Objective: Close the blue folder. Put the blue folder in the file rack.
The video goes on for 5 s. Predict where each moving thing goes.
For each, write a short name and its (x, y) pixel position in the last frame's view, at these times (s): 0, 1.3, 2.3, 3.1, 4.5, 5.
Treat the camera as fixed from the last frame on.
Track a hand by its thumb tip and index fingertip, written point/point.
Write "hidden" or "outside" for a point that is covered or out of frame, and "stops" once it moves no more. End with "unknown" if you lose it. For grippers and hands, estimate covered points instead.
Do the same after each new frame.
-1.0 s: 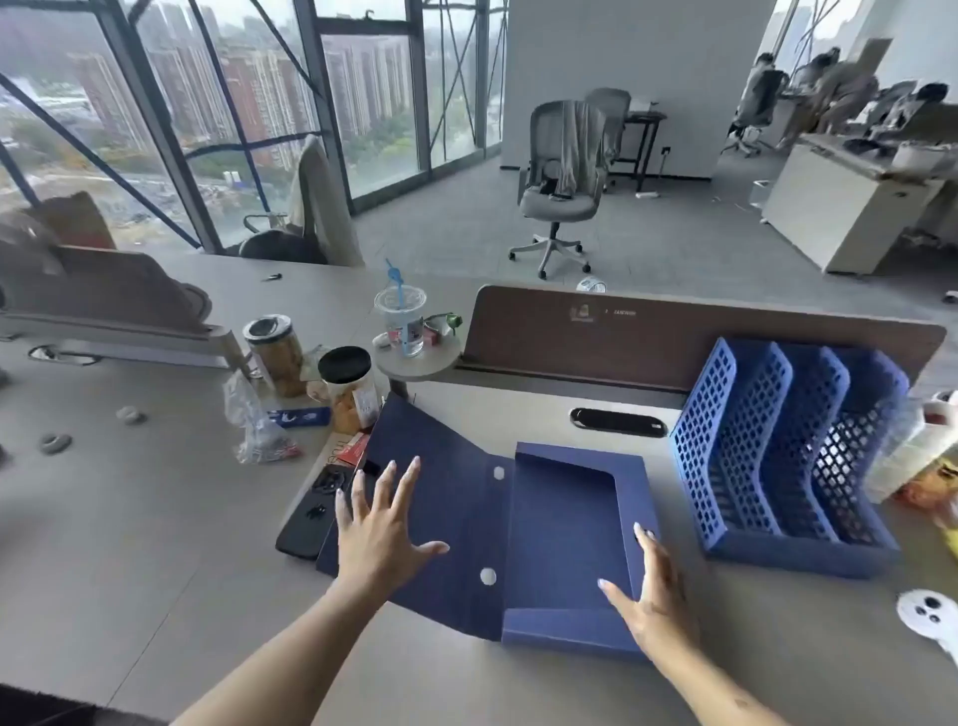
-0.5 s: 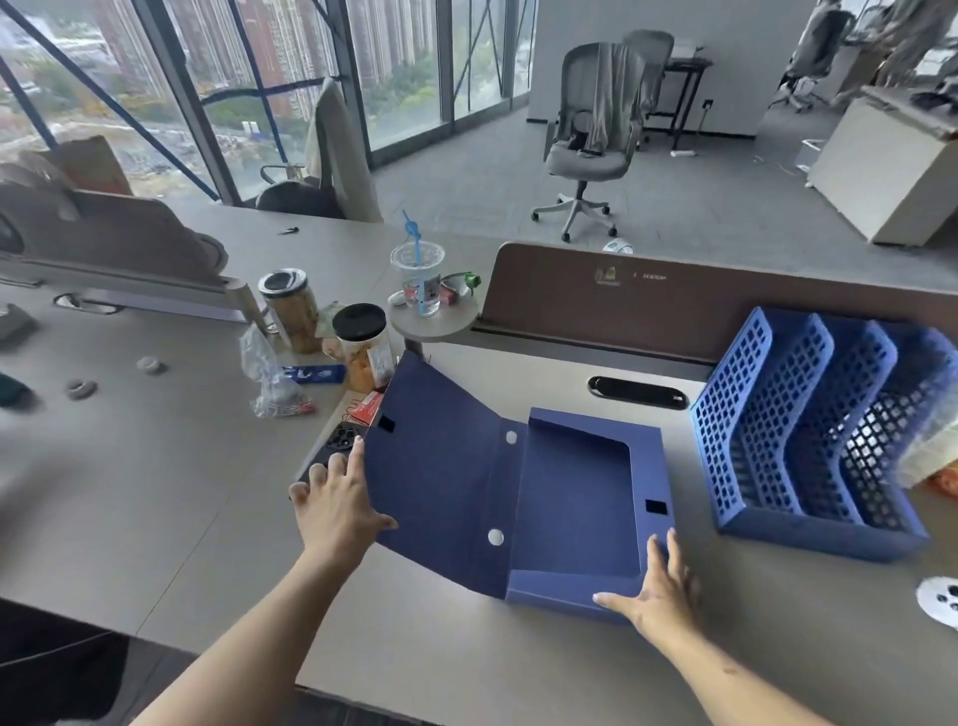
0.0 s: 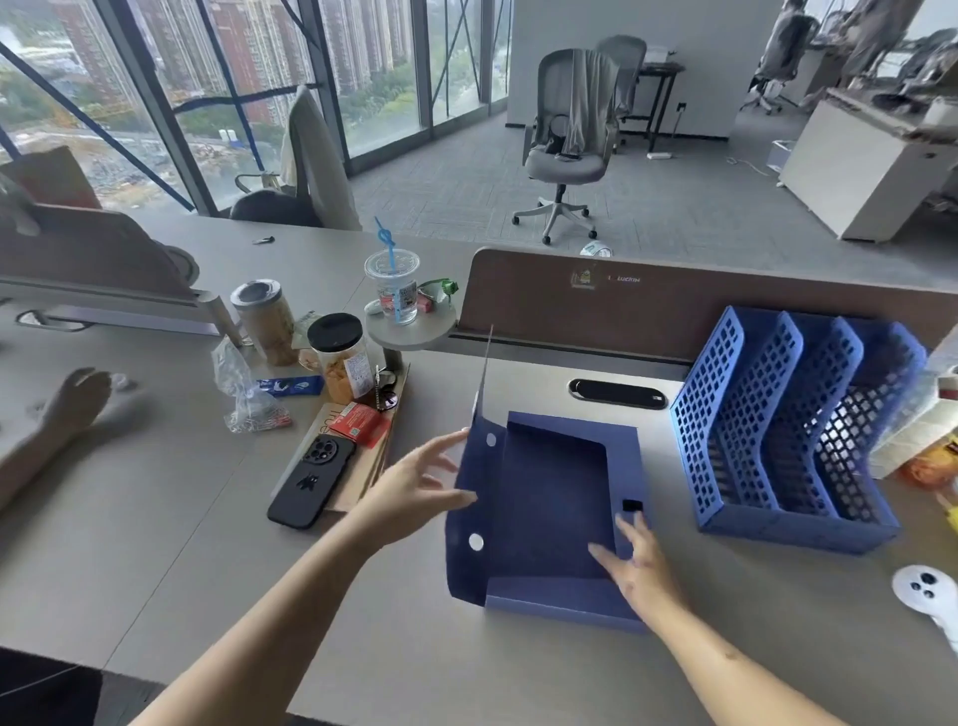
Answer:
blue box folder: (548, 512) (578, 503) (581, 513) (601, 458) (906, 388) (849, 361)
left hand: (476, 493)/(475, 430) (592, 550)/(529, 464) (582, 567)/(542, 471) (584, 540)/(558, 432) (918, 397)/(853, 306) (841, 410)/(820, 297)
right hand: (587, 547)/(615, 516) (630, 534)/(649, 493) (641, 535)/(653, 505) (672, 474)/(700, 435) (903, 436)/outside (829, 437)/(924, 411)

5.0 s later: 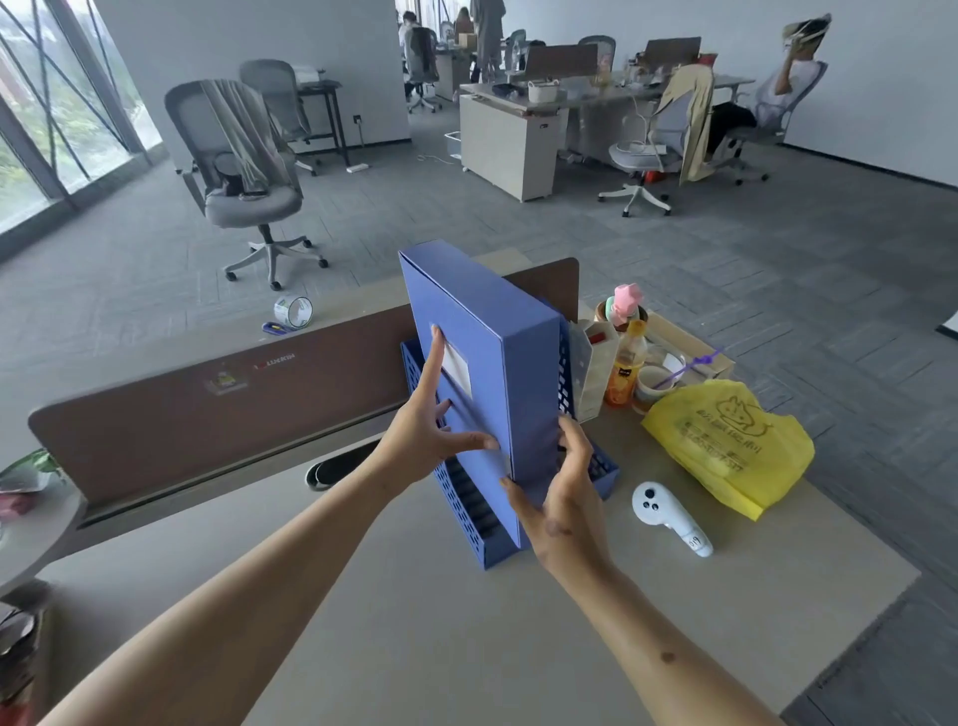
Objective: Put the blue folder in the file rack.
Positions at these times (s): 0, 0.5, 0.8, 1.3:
blue box folder: (486, 386) (482, 382) (478, 369) (468, 409)
left hand: (501, 439)/(441, 328) (492, 443)/(448, 325) (485, 443)/(446, 331) (479, 486)/(442, 396)
right hand: (503, 471)/(556, 409) (478, 469)/(540, 397) (483, 467)/(542, 406) (484, 510)/(526, 459)

